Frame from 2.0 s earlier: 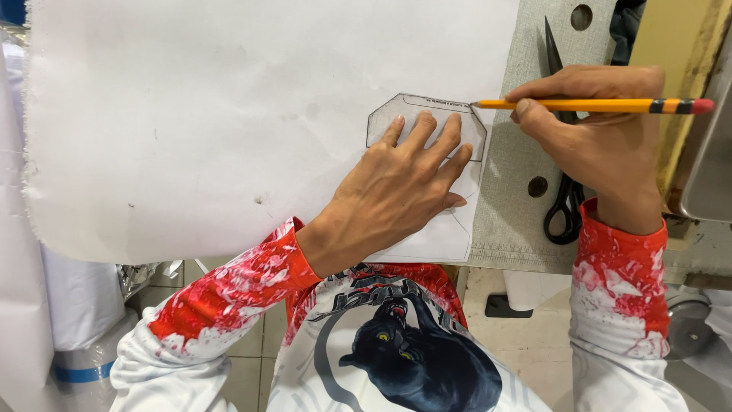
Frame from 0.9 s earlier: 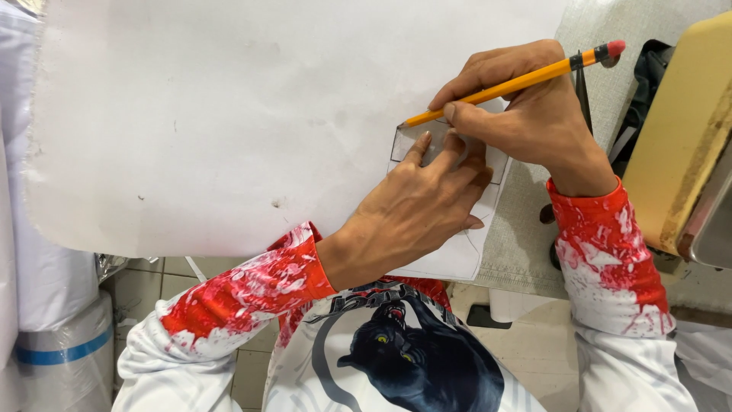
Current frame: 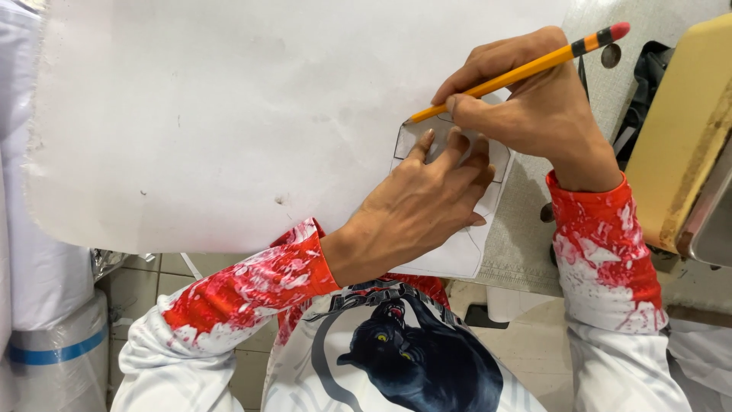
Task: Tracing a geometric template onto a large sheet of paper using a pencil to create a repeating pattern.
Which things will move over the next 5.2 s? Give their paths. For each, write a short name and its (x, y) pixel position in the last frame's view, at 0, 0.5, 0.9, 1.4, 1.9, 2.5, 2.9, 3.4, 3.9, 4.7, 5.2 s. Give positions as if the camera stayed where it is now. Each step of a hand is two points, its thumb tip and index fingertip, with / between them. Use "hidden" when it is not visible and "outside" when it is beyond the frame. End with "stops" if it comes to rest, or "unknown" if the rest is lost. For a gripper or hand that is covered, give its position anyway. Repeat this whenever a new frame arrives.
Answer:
yellow pencil with red eraser: (517, 74) (555, 57) (559, 127) (506, 158) (481, 172) (437, 174) (360, 202) (361, 210) (365, 204) (365, 223) (370, 220)
left hand: (477, 222)/(477, 167) (479, 225)/(484, 161) (478, 220)/(486, 161) (440, 158)/(474, 140) (451, 146)/(467, 137) (486, 152)/(467, 146) (391, 165)/(392, 148) (390, 182)/(398, 170) (389, 173)/(394, 167) (388, 191)/(391, 187) (388, 184)/(394, 182)
right hand: (460, 91)/(438, 100) (486, 76)/(469, 83) (509, 110)/(497, 92) (486, 154)/(491, 149) (490, 175)/(463, 158) (484, 167)/(432, 158) (487, 169)/(425, 158) (486, 169)/(410, 162) (482, 168)/(410, 164) stops

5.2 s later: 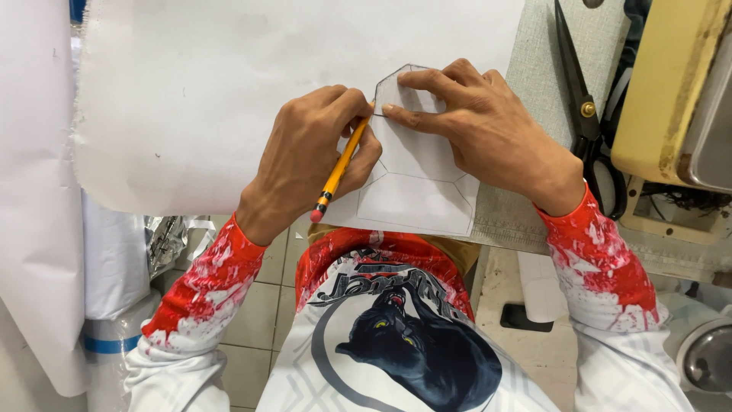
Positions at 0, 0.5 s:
left hand: (360, 127)/(362, 121) (362, 142)/(360, 135)

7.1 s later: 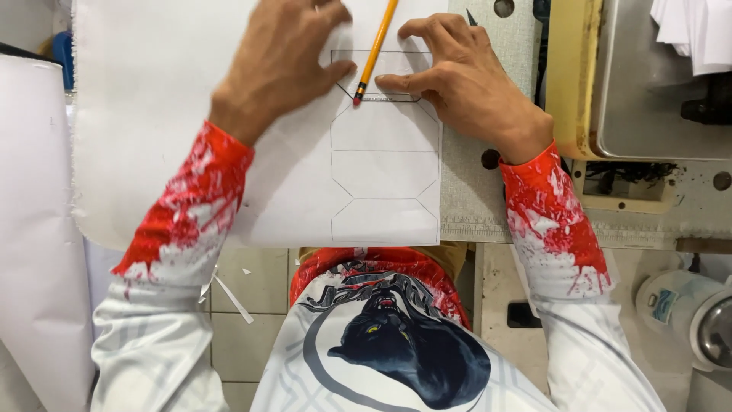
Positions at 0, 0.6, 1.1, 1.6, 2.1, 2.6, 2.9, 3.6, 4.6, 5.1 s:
yellow pencil with red eraser: (380, 40) (380, 40) (380, 40) (390, 57) (401, 74) (411, 91) (405, 98) (402, 94) (406, 94) (411, 93)
translucent template with black outline: (383, 74) (389, 75) (386, 76) (367, 82) (368, 81) (369, 83) stops
right hand: (413, 87)/(379, 83) (407, 84)/(392, 84) (436, 56)/(404, 18) unknown

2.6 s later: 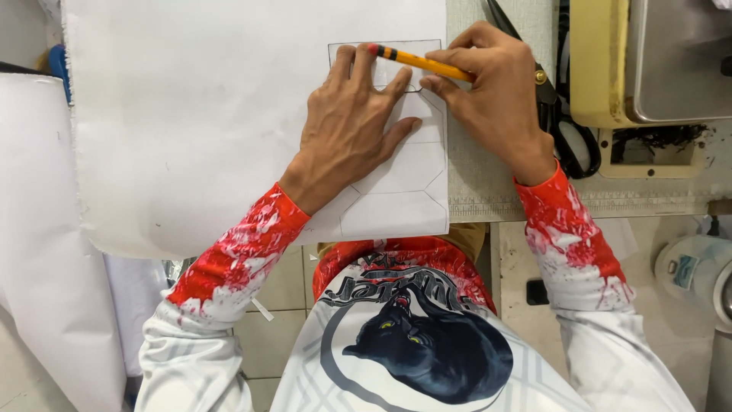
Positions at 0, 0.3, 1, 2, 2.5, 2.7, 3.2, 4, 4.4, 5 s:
yellow pencil with red eraser: (440, 69) (432, 77) (429, 74) (433, 73) (440, 70) (437, 69) (427, 56) outside outside outside
left hand: (419, 121)/(403, 69) (399, 80)/(382, 89) (359, 85)/(370, 59) (376, 84)/(396, 81) (436, 141)/(412, 83) (441, 149)/(415, 76) (444, 150)/(415, 73) (445, 153)/(413, 73) (443, 153)/(415, 86) (442, 156)/(414, 82)
right hand: (423, 73)/(427, 54) (420, 75)/(423, 67) (419, 75)/(426, 68) (421, 72)/(423, 63) (426, 76)/(424, 63) (424, 77)/(423, 62) (433, 72)/(432, 56) outside (355, 17)/(357, 15) (347, 23)/(347, 22)

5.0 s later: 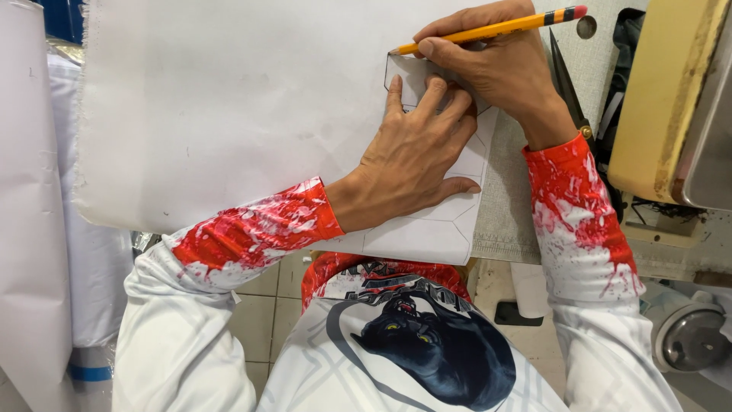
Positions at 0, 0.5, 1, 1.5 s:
yellow pencil with red eraser: (488, 32) (559, 40) (608, 66) (558, 137)
right hand: (419, 39)/(418, 37) (477, 46)/(480, 46) (526, 54)/(529, 60) (519, 94)/(513, 92)

